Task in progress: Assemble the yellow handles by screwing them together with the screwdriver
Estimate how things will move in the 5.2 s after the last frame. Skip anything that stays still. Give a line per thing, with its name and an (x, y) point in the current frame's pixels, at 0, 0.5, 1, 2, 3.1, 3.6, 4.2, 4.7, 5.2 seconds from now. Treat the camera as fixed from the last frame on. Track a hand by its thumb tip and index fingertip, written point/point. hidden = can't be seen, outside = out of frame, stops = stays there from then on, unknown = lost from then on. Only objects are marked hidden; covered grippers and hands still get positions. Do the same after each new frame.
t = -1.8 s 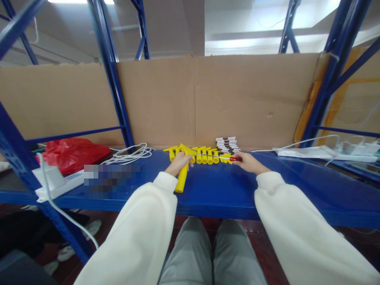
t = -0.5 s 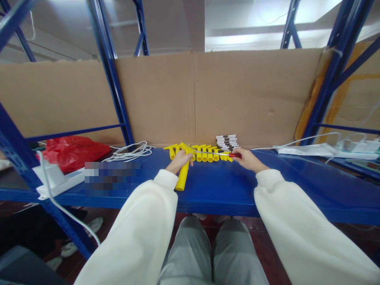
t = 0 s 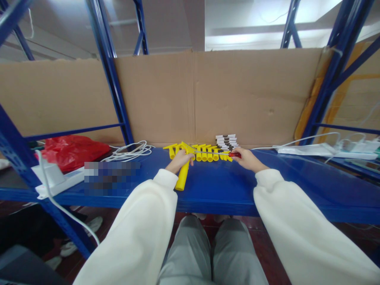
right hand: (231, 157)/(229, 154) (235, 155)/(233, 155) (234, 156)/(232, 155) (232, 160)/(231, 160) (231, 160)/(231, 159) (232, 157)/(231, 157) (232, 158)/(231, 157) (231, 161)/(233, 162) (232, 160)/(232, 159)

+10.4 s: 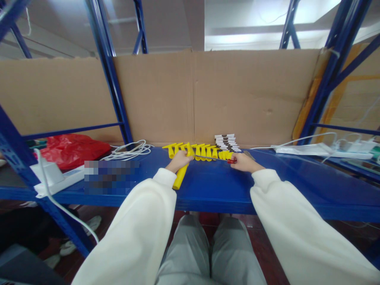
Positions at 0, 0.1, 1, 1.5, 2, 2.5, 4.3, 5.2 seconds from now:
yellow plastic T-shaped handle: (183, 169) (183, 169) (186, 169) (214, 166) (219, 165) (227, 164) (190, 164) (190, 167)
red-handled screwdriver: (227, 161) (227, 161) (221, 166) stops
left hand: (191, 158)/(189, 160) (191, 158)/(189, 160) (195, 157)/(195, 159) (224, 155)/(223, 156) (227, 154)/(227, 155) (232, 154)/(232, 155) (194, 152)/(196, 149) (200, 155)/(196, 148)
right hand: (232, 164)/(232, 164) (232, 164)/(232, 164) (221, 166)/(223, 166) (225, 153)/(224, 153) (229, 152)/(228, 153) (236, 152)/(234, 152) (241, 157)/(238, 158) (240, 159)/(234, 160)

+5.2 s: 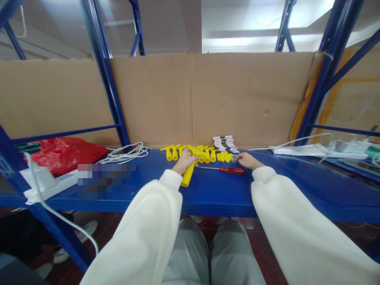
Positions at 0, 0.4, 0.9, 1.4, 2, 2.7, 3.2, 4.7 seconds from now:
red-handled screwdriver: (220, 169) (220, 169) (220, 169) (220, 169) (220, 169) (220, 169) (220, 169) (228, 152)
right hand: (239, 160)/(233, 161) (240, 161)/(234, 163) (240, 161)/(232, 163) (240, 160)/(233, 161) (238, 158)/(232, 157) (238, 159)/(230, 157) (222, 170)/(225, 170) (231, 154)/(231, 152)

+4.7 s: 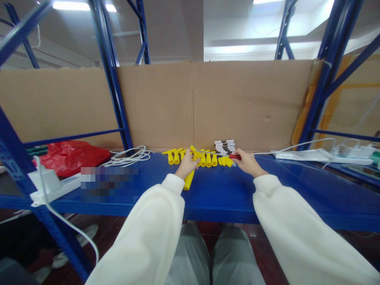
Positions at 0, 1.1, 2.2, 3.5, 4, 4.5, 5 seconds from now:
red-handled screwdriver: (229, 156) (231, 157) (231, 160) (231, 162) stops
right hand: (233, 158)/(233, 157) (234, 159)/(233, 160) (233, 162)/(233, 164) (233, 164)/(234, 163) (233, 165)/(234, 165) stops

